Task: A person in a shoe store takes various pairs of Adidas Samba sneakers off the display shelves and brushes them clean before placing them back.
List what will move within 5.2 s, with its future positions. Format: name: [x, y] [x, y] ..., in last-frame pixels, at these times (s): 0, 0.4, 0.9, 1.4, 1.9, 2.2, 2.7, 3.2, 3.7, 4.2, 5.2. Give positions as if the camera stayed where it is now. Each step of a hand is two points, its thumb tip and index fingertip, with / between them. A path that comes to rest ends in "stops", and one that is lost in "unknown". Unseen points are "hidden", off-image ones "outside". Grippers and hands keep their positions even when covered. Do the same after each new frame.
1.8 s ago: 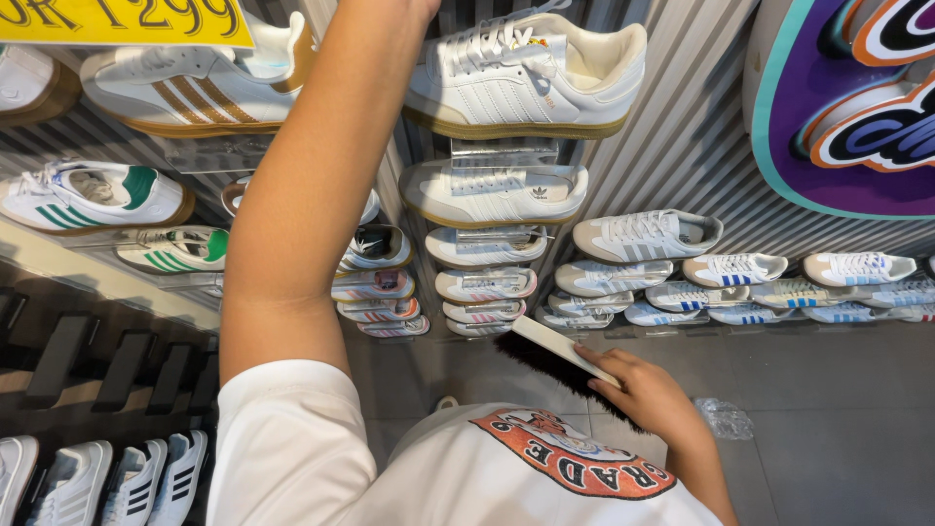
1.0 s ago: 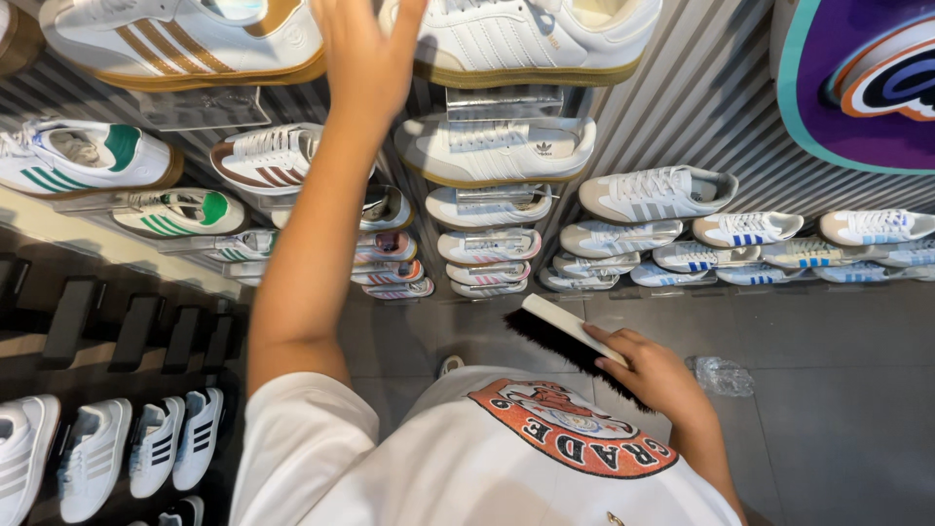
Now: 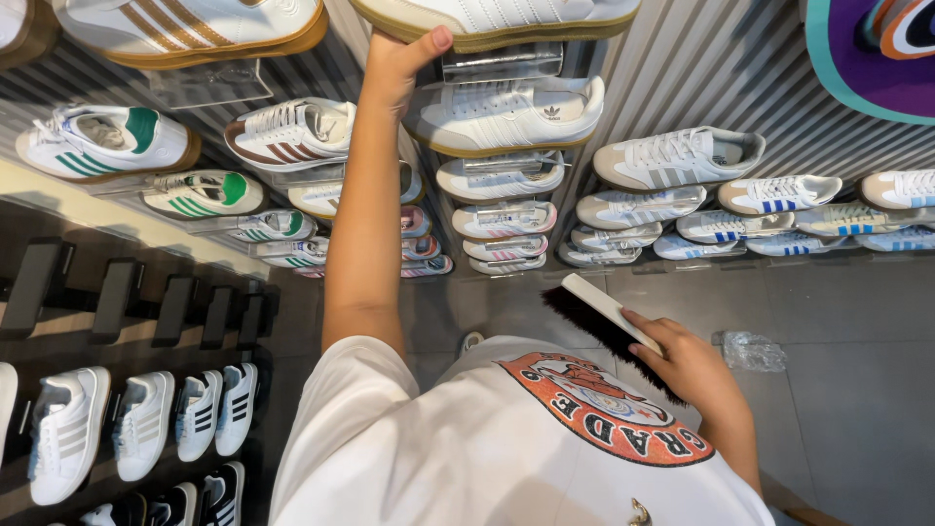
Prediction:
hand brush with cream handle and dark bristles: [606, 323] [619, 320] [667, 276] [554, 283] [448, 304] [498, 290] [423, 295] [527, 290] [479, 266] [521, 247] [497, 273]
white sneaker with cream toe and gum sole: [497, 15] [487, 51] [471, 247] [432, 293] [363, 278] [291, 291] [327, 276] [331, 282] [427, 313] [443, 292] [351, 276]
left hand: [453, 40]/[443, 3] [487, 92]/[443, 49] [469, 282]/[393, 239] [444, 325]/[363, 303] [367, 330]/[292, 308] [252, 343]/[214, 328] [326, 322]/[273, 290] [224, 288]/[252, 259] [352, 276]/[380, 257] [370, 267]/[403, 246] [249, 288]/[295, 227]
right hand: [637, 355]/[624, 317] [651, 354]/[639, 316] [691, 317]/[703, 272] [601, 331]/[598, 282] [508, 336]/[492, 320] [538, 326]/[523, 304] [481, 336]/[461, 318] [553, 335]/[555, 302] [522, 319]/[523, 281] [560, 290]/[559, 260] [541, 324]/[538, 287]

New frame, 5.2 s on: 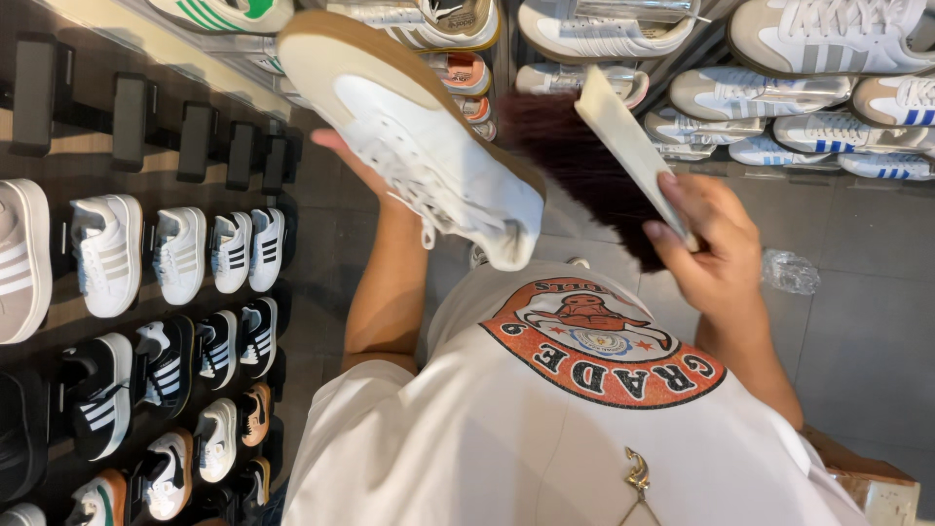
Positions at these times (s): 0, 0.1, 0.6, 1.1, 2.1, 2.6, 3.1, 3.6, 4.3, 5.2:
hand brush with cream handle and dark bristles: [611, 164] [588, 169] [600, 187] [563, 187] [480, 199] outside outside hidden hidden [741, 112]
white sneaker with cream toe and gum sole: [416, 139] [427, 147] [325, 156] [345, 133] [354, 129] [363, 152] [397, 202] [413, 203] [420, 213] [449, 169]
left hand: [301, 140]/[355, 64] [301, 141]/[352, 64] [374, 151]/[412, 168] [322, 201]/[248, 138] [295, 103]/[342, 64] [287, 145]/[330, 112] [323, 200]/[362, 171] [339, 208]/[377, 175] [346, 212]/[383, 187] [380, 147]/[426, 136]
right hand: [652, 235]/[664, 190] [634, 239]/[648, 193] [645, 237]/[641, 202] [605, 240]/[602, 201] [524, 246]/[506, 231] [838, 90]/[872, 26] outside outside outside [730, 181]/[750, 132]

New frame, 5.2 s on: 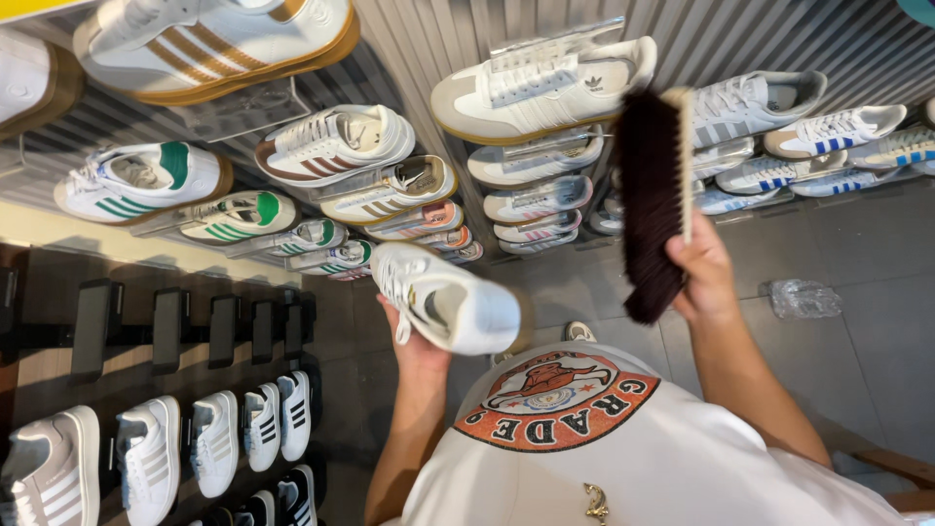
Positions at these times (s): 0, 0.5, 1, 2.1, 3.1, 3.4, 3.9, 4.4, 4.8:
hand brush with cream handle and dark bristles: [656, 197] [692, 234] [702, 238] [682, 232] [665, 229] [669, 234] [710, 233] [760, 246] [771, 237]
white sneaker with cream toe and gum sole: [443, 300] [496, 130] outside outside outside outside hidden hidden hidden
white sneaker with grey toe and gum sole: [541, 92] [541, 92] [541, 92] [541, 92] [541, 92] [541, 92] [541, 92] [539, 102] [542, 125]
left hand: [382, 298]/[418, 278] [370, 136]/[415, 106] outside [438, 2]/[439, 12] outside outside [454, 125]/[438, 118] [461, 117]/[474, 124] [451, 141]/[457, 134]
right hand: [671, 250]/[672, 209] [703, 282]/[701, 241] [714, 288]/[714, 248] [699, 278]/[700, 239] [686, 277]/[689, 237] [687, 282]/[691, 242] [715, 284]/[719, 254] [782, 285]/[742, 277] [789, 285]/[750, 269]

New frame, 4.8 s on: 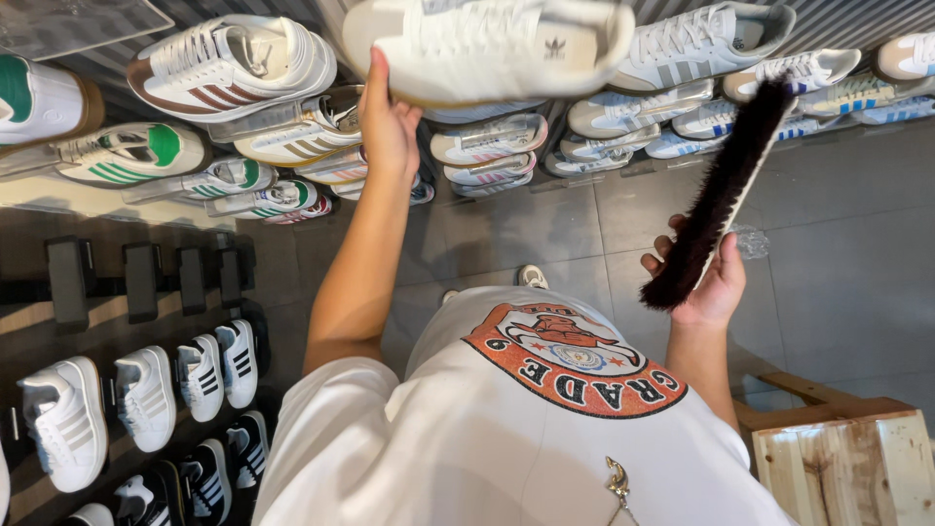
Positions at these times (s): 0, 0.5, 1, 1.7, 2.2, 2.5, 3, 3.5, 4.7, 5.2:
hand brush with cream handle and dark bristles: [722, 193] [614, 154] [405, 231] [431, 235] [400, 263] [409, 204] [361, 297] [350, 306] [484, 225] [455, 237]
white sneaker with grey toe and gum sole: [489, 51] [403, 207] [352, 281] [240, 386] [227, 393] [247, 317] [271, 273] [275, 279] [288, 277] [284, 261]
left hand: [377, 66]/[389, 57] [327, 212]/[335, 203] [372, 263]/[315, 249] [217, 426]/[182, 391] [183, 434]/[171, 389] [205, 367]/[206, 346] [245, 354]/[260, 327] [256, 343]/[281, 332] [185, 285]/[215, 254] [218, 268]/[227, 220]
right hand: [733, 244]/[698, 225] [643, 195]/[629, 171] [476, 263]/[458, 225] [474, 240]/[449, 222] [461, 273]/[432, 249] [471, 230]/[446, 195] [438, 286]/[400, 299] [429, 305]/[394, 312] [533, 267]/[522, 228] [521, 291]/[509, 249]

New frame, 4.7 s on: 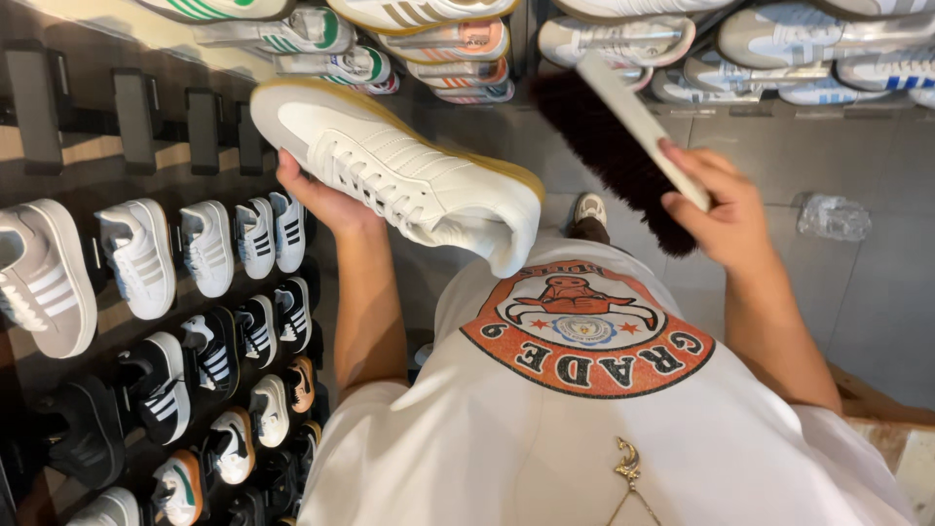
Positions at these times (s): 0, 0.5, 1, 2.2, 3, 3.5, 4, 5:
hand brush with cream handle and dark bristles: [621, 146] [598, 158] [602, 157] [622, 59] [546, 121] [547, 142] [600, 138] outside
white sneaker with grey toe and gum sole: [402, 168] [414, 152] [393, 156] [508, 135] [467, 124] [447, 103] [407, 96] [380, 166]
left hand: [282, 151]/[310, 118] [321, 139]/[341, 82] [271, 139]/[302, 40] [447, 127]/[427, 95] [385, 141]/[378, 113] [337, 125]/[367, 97] [271, 145]/[302, 106] [266, 216]/[285, 166]
right hand: [664, 209]/[670, 161] [660, 240]/[664, 188] [652, 234]/[655, 180] [676, 177]/[674, 131] [620, 205]/[597, 179] [615, 204]/[594, 192] [664, 190]/[646, 177] outside

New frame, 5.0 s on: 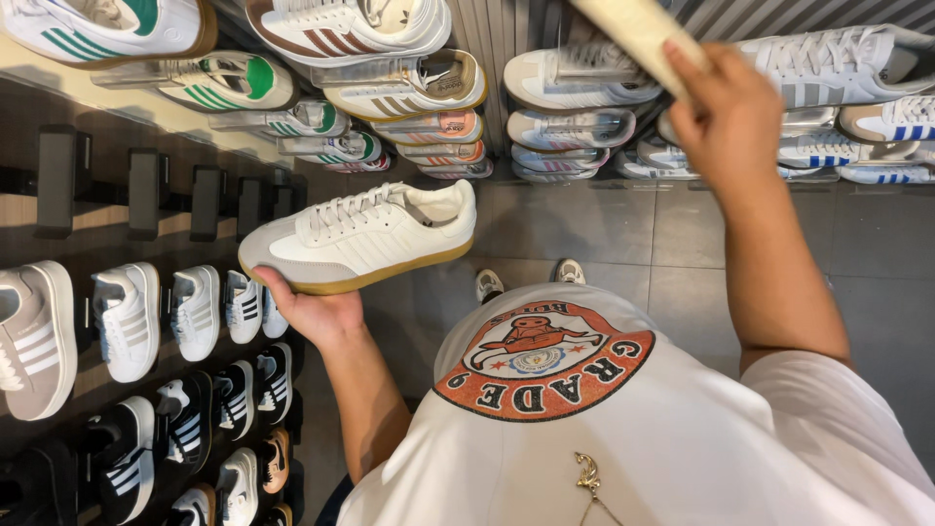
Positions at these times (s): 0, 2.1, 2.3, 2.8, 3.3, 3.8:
hand brush with cream handle and dark bristles: [643, 37] [633, 13] [603, 128] [588, 274] [612, 279] [613, 285]
white sneaker with grey toe and gum sole: [362, 237] [405, 250] [421, 247] [576, 150] outside [604, 0]
left hand: [258, 278]/[279, 236] [298, 283]/[326, 241] [313, 274]/[345, 239] [440, 134]/[478, 125] outside outside
right hand: [686, 107]/[671, 55] [705, 44]/outside [668, 141]/[654, 111] [628, 296]/[615, 268] [653, 306]/[638, 282] [656, 313]/[641, 287]

